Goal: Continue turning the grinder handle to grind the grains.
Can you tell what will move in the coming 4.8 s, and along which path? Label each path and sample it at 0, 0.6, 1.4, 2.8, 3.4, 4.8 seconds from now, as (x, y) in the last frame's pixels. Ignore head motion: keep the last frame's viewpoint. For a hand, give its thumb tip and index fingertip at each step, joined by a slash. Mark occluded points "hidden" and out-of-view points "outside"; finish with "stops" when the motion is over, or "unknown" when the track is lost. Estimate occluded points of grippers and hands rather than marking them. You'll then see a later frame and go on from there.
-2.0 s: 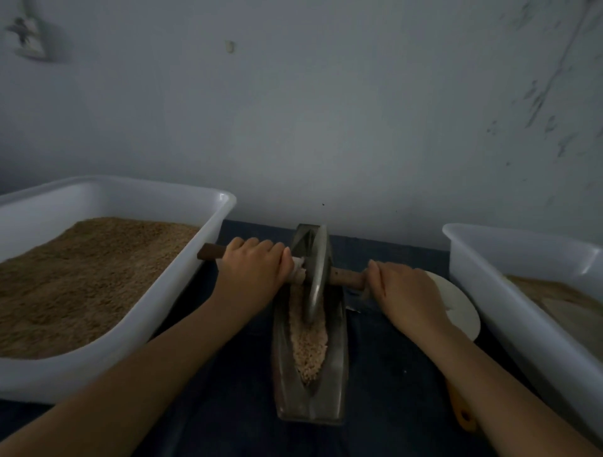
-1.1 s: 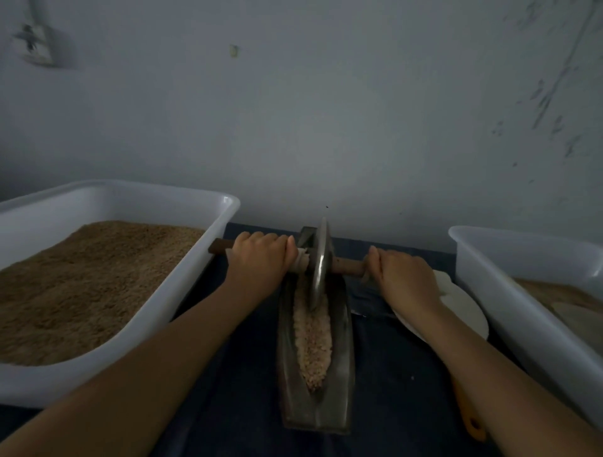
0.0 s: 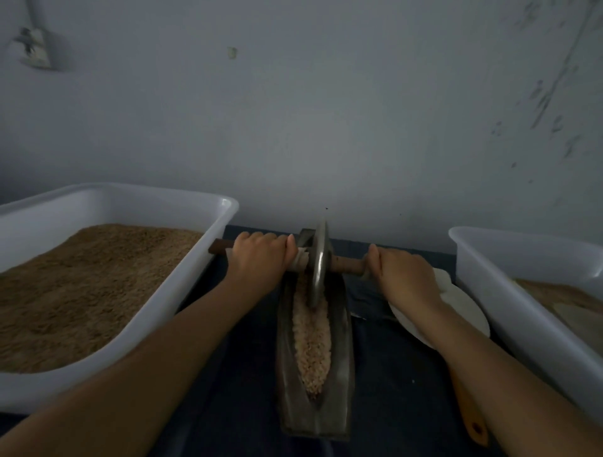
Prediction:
metal grinding wheel with wooden handle: (319, 263) (321, 313) (318, 268) (320, 301) (321, 273) (320, 267)
left hand: (286, 253)/(287, 238) (280, 284)/(268, 306) (287, 251)/(281, 255) (284, 271)/(270, 293) (289, 248)/(275, 266) (289, 241)/(282, 251)
right hand: (372, 252)/(372, 255) (391, 298)/(399, 329) (372, 257)/(372, 261) (386, 291)/(397, 319) (379, 258)/(381, 278) (378, 253)/(379, 269)

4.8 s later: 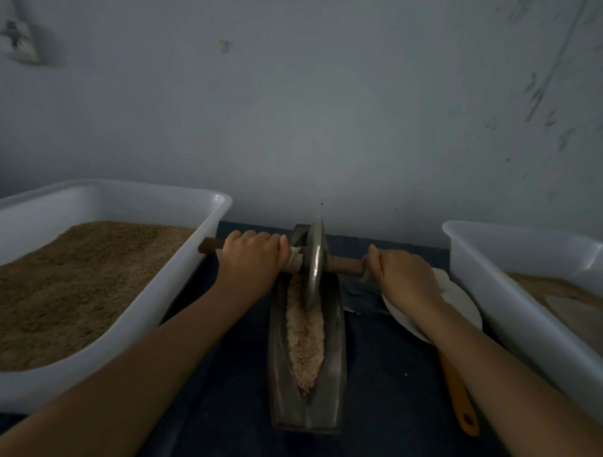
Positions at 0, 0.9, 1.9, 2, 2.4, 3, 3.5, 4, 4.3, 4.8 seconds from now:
metal grinding wheel with wooden handle: (314, 262) (313, 275) (313, 294) (314, 283) (313, 262) (312, 301) (310, 259) (314, 299) (314, 297) (314, 273)
left hand: (282, 236)/(275, 246) (277, 247)/(265, 272) (275, 259)/(260, 288) (279, 251)/(266, 277) (273, 247)/(267, 256) (274, 268)/(260, 293) (276, 241)/(268, 254) (279, 269)/(265, 292) (285, 274)/(273, 278) (278, 261)/(282, 242)
right hand: (372, 248)/(373, 264) (377, 264)/(383, 286) (381, 281)/(392, 310) (379, 267)/(386, 299) (373, 248)/(378, 268) (389, 292)/(395, 316) (371, 243)/(378, 263) (385, 294)/(395, 315) (338, 272)/(346, 297) (334, 255)/(345, 274)

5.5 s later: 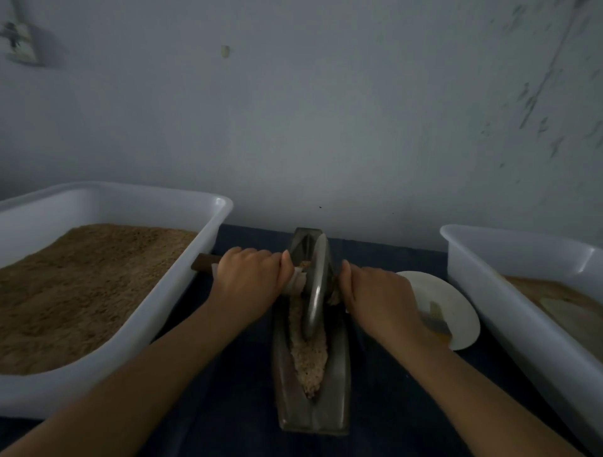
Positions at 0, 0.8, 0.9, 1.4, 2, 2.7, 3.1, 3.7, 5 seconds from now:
metal grinding wheel with wooden handle: (318, 284) (315, 308) (315, 308) (317, 269) (316, 312) (314, 272) (316, 308) (316, 264) (317, 297)
left hand: (276, 266)/(267, 282) (283, 279)/(268, 303) (281, 277)/(266, 304) (272, 263)/(272, 257) (280, 279)/(264, 309) (279, 254)/(273, 259) (280, 279)/(265, 304) (281, 253)/(287, 231) (291, 275)/(282, 273)
right hand: (341, 263)/(349, 289) (346, 289)/(353, 315) (346, 287)/(350, 309) (340, 251)/(346, 268) (350, 290)/(354, 315) (336, 253)/(344, 271) (350, 289)/(351, 315) (336, 243)/(344, 256) (352, 275)/(366, 306)

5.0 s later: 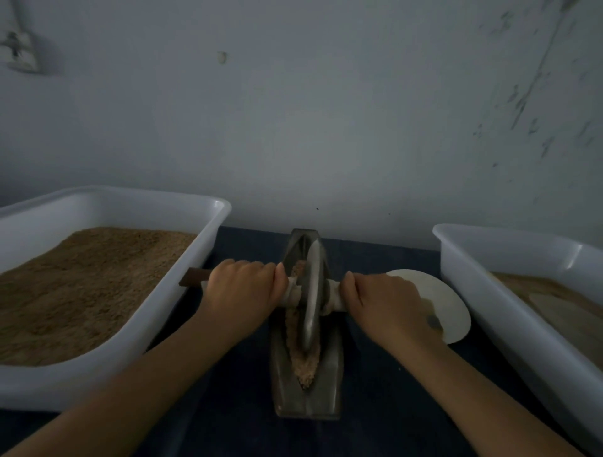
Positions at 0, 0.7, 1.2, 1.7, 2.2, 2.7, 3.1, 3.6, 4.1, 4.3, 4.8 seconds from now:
metal grinding wheel with wooden handle: (313, 294) (312, 268) (313, 289) (311, 289) (311, 267) (311, 306) (312, 276) (311, 277) (311, 299) (311, 277) (312, 278)
left hand: (287, 274)/(279, 272) (274, 257)/(274, 247) (286, 264)/(278, 273) (278, 271)/(266, 273) (280, 257)/(281, 240) (274, 295)/(263, 302) (278, 261)/(285, 236) (285, 264)/(282, 252) (285, 276)/(268, 287) (276, 265)/(287, 233) (283, 257)/(271, 265)
right hand: (346, 273)/(359, 302) (345, 248)/(358, 282) (346, 271)/(357, 299) (347, 265)/(361, 302) (344, 250)/(356, 280) (350, 283)/(363, 313) (347, 255)/(361, 291) (345, 260)/(359, 292) (348, 275)/(363, 312) (346, 256)/(360, 291) (346, 260)/(359, 292)

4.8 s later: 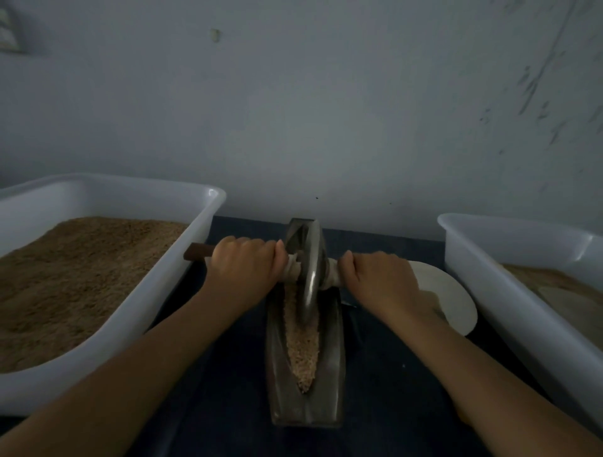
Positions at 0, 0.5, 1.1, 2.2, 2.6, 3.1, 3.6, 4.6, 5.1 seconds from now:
metal grinding wheel with wooden handle: (311, 270) (308, 290) (310, 262) (311, 263) (312, 301) (311, 255) (312, 292) (307, 268) (313, 286)
left hand: (280, 248)/(268, 256) (279, 274)/(267, 265) (275, 257)/(281, 227) (272, 257)/(286, 221) (274, 281)/(262, 283) (271, 242)/(270, 234) (282, 267)/(266, 288) (278, 246)/(268, 258) (287, 255)/(266, 272)
right hand: (347, 251)/(361, 285) (347, 263)/(363, 304) (347, 243)/(360, 275) (348, 244)/(361, 278) (354, 275)/(367, 313) (347, 237)/(357, 271) (350, 269)/(366, 300) (345, 250)/(359, 281) (352, 263)/(364, 299)

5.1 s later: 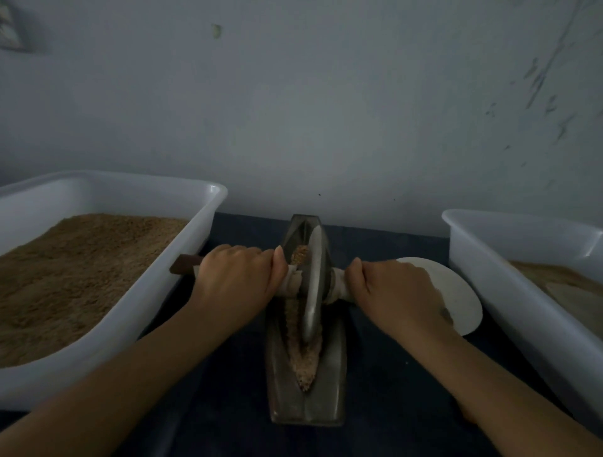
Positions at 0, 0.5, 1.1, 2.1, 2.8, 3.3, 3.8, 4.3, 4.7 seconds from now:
metal grinding wheel with wooden handle: (315, 283) (312, 250) (312, 295) (315, 291) (313, 249) (312, 293) (311, 253) (313, 286) (311, 284)
left hand: (288, 251)/(267, 269) (274, 245)/(284, 216) (278, 261)/(262, 293) (280, 258)/(265, 287) (275, 241)/(290, 205) (283, 259)/(265, 283) (274, 242)/(283, 210) (281, 253)/(267, 276) (278, 261)/(274, 262)
right hand: (354, 260)/(366, 296) (347, 233)/(357, 265) (356, 271)/(370, 307) (358, 268)/(371, 304) (351, 232)/(363, 265) (361, 270)/(376, 308) (354, 233)/(366, 267) (360, 266)/(374, 300) (358, 261)/(372, 300)

